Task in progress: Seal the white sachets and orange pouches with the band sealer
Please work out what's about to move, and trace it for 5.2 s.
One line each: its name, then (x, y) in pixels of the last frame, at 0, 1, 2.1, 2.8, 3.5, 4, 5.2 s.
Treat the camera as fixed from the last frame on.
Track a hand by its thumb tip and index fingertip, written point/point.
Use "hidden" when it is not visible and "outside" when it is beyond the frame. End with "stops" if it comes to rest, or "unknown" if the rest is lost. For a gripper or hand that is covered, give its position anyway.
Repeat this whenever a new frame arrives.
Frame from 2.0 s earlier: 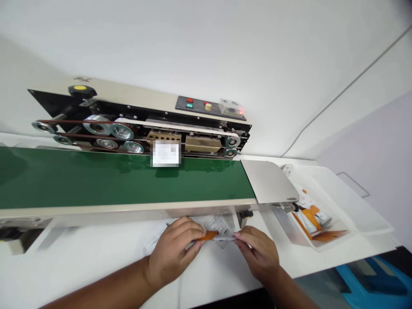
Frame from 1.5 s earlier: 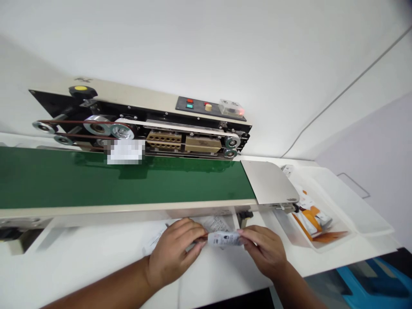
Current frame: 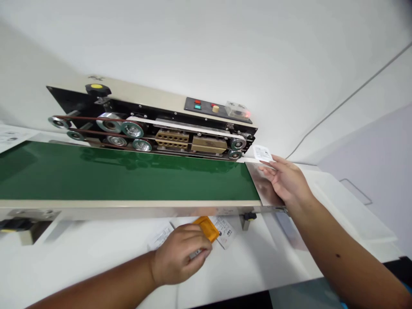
white sachet: (263, 154) (223, 156) (223, 156) (223, 156) (223, 156) (223, 156) hidden
orange pouch: (207, 228) (209, 233) (208, 250) (215, 239) (269, 152) (253, 153) outside
left hand: (207, 248)/(210, 257) (211, 260)/(219, 243) (201, 251)/(216, 239) (204, 238)/(207, 236) (207, 256)/(211, 246) (209, 260)/(212, 257) (196, 241)/(201, 233)
right hand: (266, 162)/(269, 157) (254, 203)/(253, 187) (222, 239)/(214, 241) (227, 243)/(227, 225) (269, 160)/(270, 150) (259, 158)/(259, 152) (207, 264)/(203, 267)

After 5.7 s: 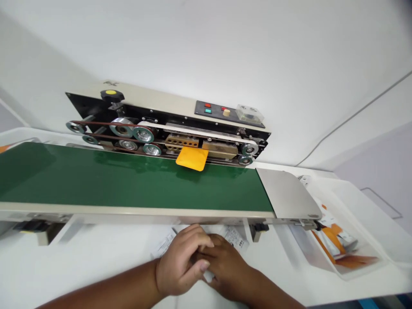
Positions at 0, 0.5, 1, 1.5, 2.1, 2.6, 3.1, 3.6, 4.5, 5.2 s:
white sachet: (208, 273) (225, 242) (225, 246) (221, 266) (285, 171) (268, 163) (268, 168) (271, 163) (93, 144) (93, 144)
left hand: (208, 265)/(213, 251) (216, 261)/(219, 243) (210, 251)/(209, 256) (214, 258)/(220, 239) (215, 270)/(219, 251) (216, 275)/(221, 265) (216, 273)/(221, 266) (216, 274)/(222, 269) (216, 281)/(218, 287) outside/(210, 308)
right hand: (196, 275)/(189, 262) (234, 257)/(225, 242) (228, 251)/(225, 242) (225, 254)/(225, 256) (290, 177)/(286, 170) (270, 167)/(271, 164) (271, 175)/(273, 172) (273, 172)/(273, 165) (261, 227)/(258, 214) (203, 255)/(192, 236)

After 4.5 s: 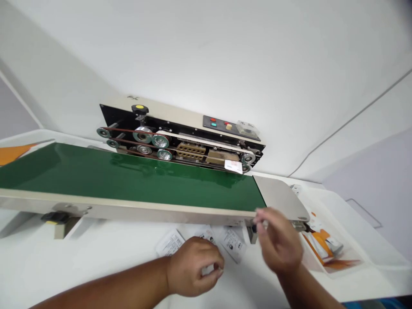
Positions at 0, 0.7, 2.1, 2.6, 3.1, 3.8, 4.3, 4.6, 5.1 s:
white sachet: (234, 245) (234, 245) (234, 245) (225, 239) (226, 241) (220, 239) (275, 173) (252, 168) (228, 166)
left hand: (219, 272)/(221, 277) (217, 298)/(213, 298) (216, 292)/(213, 296) (216, 274)/(218, 283) (218, 245)/(219, 242) (213, 244)/(210, 244) (220, 265)/(227, 255) (222, 269)/(228, 261) unknown
right hand: (259, 222)/(256, 209) (205, 255)/(195, 236) (220, 255)/(212, 241) (227, 253)/(218, 241) (236, 249)/(231, 239) (229, 258)/(228, 246) (279, 179)/(276, 178) (257, 171)/(254, 171) (200, 276)/(185, 249)

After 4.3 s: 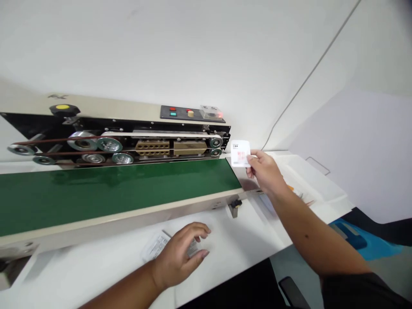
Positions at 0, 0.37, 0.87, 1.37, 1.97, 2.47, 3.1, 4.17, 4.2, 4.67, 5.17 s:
white sachet: (240, 154) (221, 153) (198, 156) (198, 156) (198, 156) (198, 156) (198, 156) hidden hidden hidden hidden
white sachet: (187, 228) (187, 228) (187, 228) (196, 229) (209, 230) (199, 233) (241, 157) (190, 158) stops
white sachet: (156, 247) (156, 247) (156, 247) (156, 247) (156, 247) hidden hidden hidden hidden hidden (202, 236)
right hand: (245, 158)/(243, 158) (226, 156)/(224, 156) (186, 266)/(167, 248) (185, 263)/(183, 268) (214, 218)/(208, 207) (208, 226)/(203, 217) (249, 162)/(246, 158) (165, 304)/(145, 269) (166, 304)/(146, 271) (183, 280)/(170, 274) (205, 242)/(188, 232)

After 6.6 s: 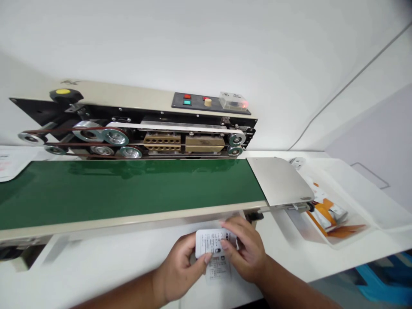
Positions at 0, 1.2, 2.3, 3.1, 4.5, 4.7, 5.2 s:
white sachet: (214, 242) (216, 272) outside stops
white sachet: (219, 267) (219, 267) (219, 267) (214, 263) (218, 268) (244, 284) (254, 163)
left hand: (212, 253)/(214, 246) (216, 271)/(208, 260) (215, 271)/(213, 268) outside (215, 249)/(209, 244) (215, 253)/(211, 238) (215, 256)/(212, 240)
right hand: (227, 243)/(219, 225) (230, 241)/(230, 239) (252, 154)/(258, 142) (208, 280)/(199, 252) (226, 249)/(222, 246) (251, 247)/(247, 244) (261, 161)/(260, 151)

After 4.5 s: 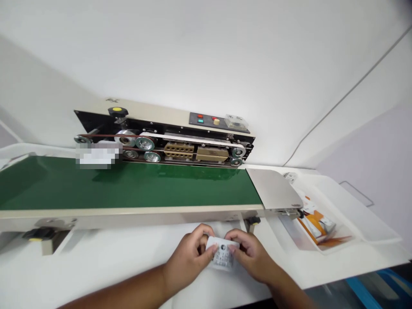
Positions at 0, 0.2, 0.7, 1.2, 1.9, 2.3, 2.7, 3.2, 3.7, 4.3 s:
white sachet: (222, 253) (245, 253) (252, 166) (197, 151) (197, 151) (197, 151) (197, 151) hidden hidden hidden
bunch of white sachets and orange pouches: hidden hidden hidden (314, 212) (314, 212) (314, 212) (322, 186) (335, 184) (335, 183) (368, 182)
left hand: (218, 245)/(212, 242) (218, 248)/(214, 236) (218, 251)/(215, 238) (218, 253)/(216, 244) (216, 246)/(211, 255) (213, 246)/(208, 259) (216, 243)/(208, 257) (217, 244)/(209, 258) (217, 245)/(209, 258) (216, 247)/(211, 260)
right hand: (228, 246)/(223, 245) (249, 241)/(246, 240) (259, 170)/(257, 162) (252, 166)/(253, 157) (291, 206)/(288, 196) (287, 196)/(297, 185) (289, 194)/(291, 189) (288, 197)/(286, 190) (301, 189)/(303, 184) (337, 188)/(342, 183)

